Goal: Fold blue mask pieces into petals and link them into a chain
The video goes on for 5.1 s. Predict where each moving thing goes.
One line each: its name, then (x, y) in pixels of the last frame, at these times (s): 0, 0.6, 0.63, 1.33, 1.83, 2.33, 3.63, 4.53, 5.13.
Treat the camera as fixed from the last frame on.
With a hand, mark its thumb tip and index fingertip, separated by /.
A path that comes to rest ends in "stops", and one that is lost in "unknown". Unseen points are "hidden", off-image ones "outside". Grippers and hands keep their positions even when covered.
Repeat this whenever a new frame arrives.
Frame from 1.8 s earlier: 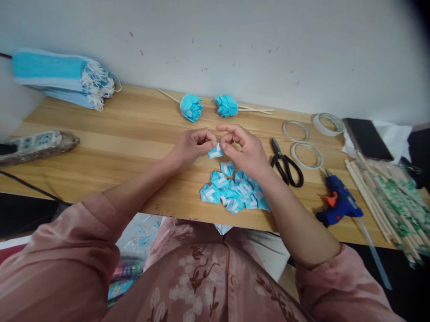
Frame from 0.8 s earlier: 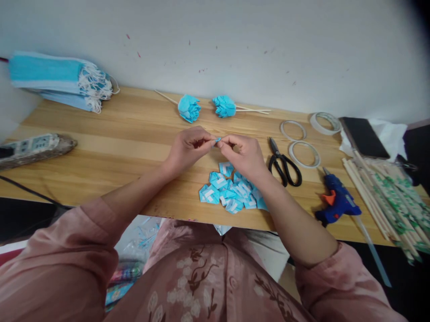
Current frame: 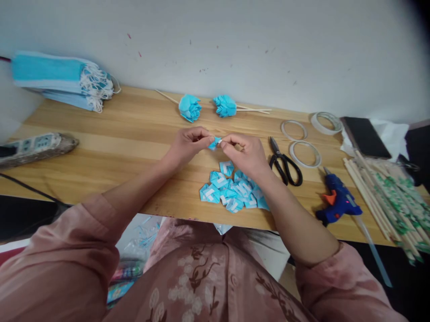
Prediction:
folded blue mask petal: (214, 143) (211, 138) (212, 139) (212, 139) (217, 149) (220, 144) (218, 137) (217, 139) (212, 128)
white tape backing strip: (218, 140) (238, 188) (245, 212) hidden hidden hidden hidden hidden hidden
white tape backing strip: hidden hidden hidden (213, 144) (217, 155) (220, 151) (218, 143) (219, 146) (247, 137)
left hand: (215, 139)/(211, 144) (210, 130)/(203, 138) (210, 130)/(203, 138) (211, 130)/(206, 138) (220, 138)/(211, 146) (219, 135)/(213, 146) (219, 145)/(214, 150) (221, 147)/(212, 153) (208, 136)/(201, 142)
right hand: (222, 144)/(218, 150) (246, 191)/(250, 205) (253, 213)/(260, 229) unknown

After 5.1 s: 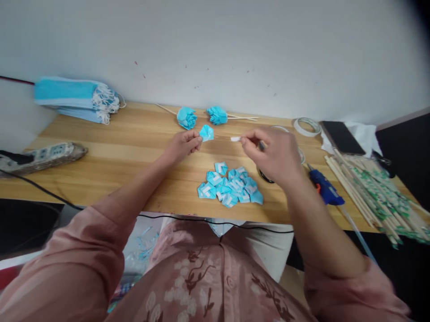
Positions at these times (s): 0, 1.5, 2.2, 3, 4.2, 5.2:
folded blue mask petal: (207, 133) (186, 147) stops
folded blue mask petal: hidden (210, 191) (219, 148) (221, 138) (216, 142) (217, 142)
left hand: (204, 140)/(197, 146) (210, 194)/(213, 193) (225, 151)/(212, 150) (222, 141)/(215, 145) (221, 145)/(216, 148) (223, 145)/(216, 149)
right hand: (244, 141)/(241, 147) (238, 244)/(226, 235) (230, 151)/(226, 134) (230, 129)/(224, 122) (224, 143)/(218, 145) (227, 143)/(222, 147)

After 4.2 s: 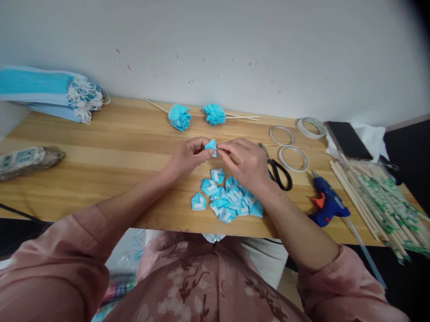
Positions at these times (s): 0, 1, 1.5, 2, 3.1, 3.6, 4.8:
left hand: (216, 151)/(211, 154) (219, 152)/(211, 155) (222, 155)/(211, 159) (223, 157)/(209, 160) (219, 148)/(211, 156) (222, 153)/(212, 157) (213, 146)/(207, 149)
right hand: (221, 149)/(214, 150) (223, 149)/(218, 153) (217, 151)/(218, 137) (216, 147)/(216, 138) (213, 156)/(211, 138) (214, 151)/(213, 140) (218, 152)/(217, 159)

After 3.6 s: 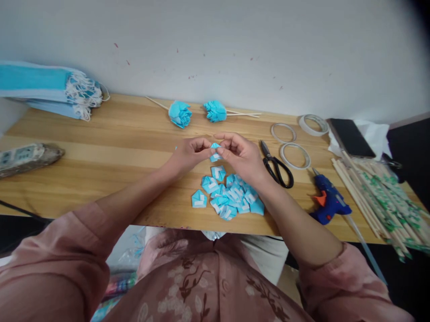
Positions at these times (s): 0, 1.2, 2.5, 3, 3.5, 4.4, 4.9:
folded blue mask petal: (215, 152) (211, 146) (215, 148) (215, 148) (209, 142) (214, 148) (216, 152)
left hand: (223, 150)/(213, 154) (213, 143)/(208, 146) (214, 148)/(212, 153) (216, 148)/(211, 152) (208, 136)/(203, 143) (213, 142)/(207, 147) (217, 146)/(209, 150)
right hand: (214, 148)/(214, 137) (219, 149)/(217, 156) (220, 151)/(219, 157) (221, 151)/(219, 157) (231, 166)/(230, 177) unknown

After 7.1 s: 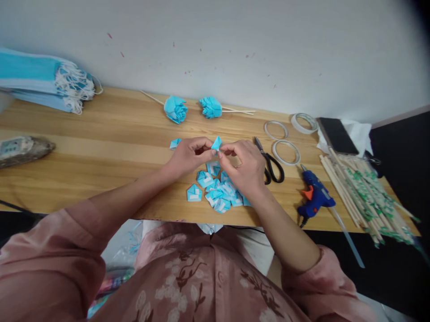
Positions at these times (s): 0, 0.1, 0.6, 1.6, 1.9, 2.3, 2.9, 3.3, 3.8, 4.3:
folded blue mask petal: (216, 145) (216, 146) (217, 148) (219, 144) (227, 150) (222, 148) (203, 145) (192, 144) (189, 143) (187, 145)
left hand: (217, 152)/(214, 156) (218, 152)/(214, 157) (221, 153)/(214, 158) (215, 150)/(207, 154) (220, 157)/(213, 160) (203, 144)/(206, 146) (169, 153)/(175, 150) (175, 155)/(176, 156) stops
right hand: (221, 152)/(221, 154) (221, 152)/(221, 154) (224, 152)/(220, 156) (251, 237)/(240, 241) (257, 152)/(249, 151) (226, 144)/(229, 147) unknown

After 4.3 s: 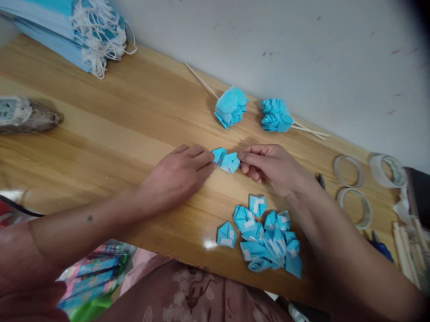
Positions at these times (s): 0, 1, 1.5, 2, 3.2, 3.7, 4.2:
left hand: (212, 172)/(211, 169) (213, 172)/(210, 170) (212, 173)/(212, 170) (207, 170)/(222, 165) (207, 171)/(217, 169) stops
right hand: (231, 155)/(242, 164) (232, 156)/(242, 164) (234, 157)/(240, 164) (235, 158)/(239, 163) (236, 159)/(240, 164) (250, 153)/(246, 158) (243, 160)/(225, 161)

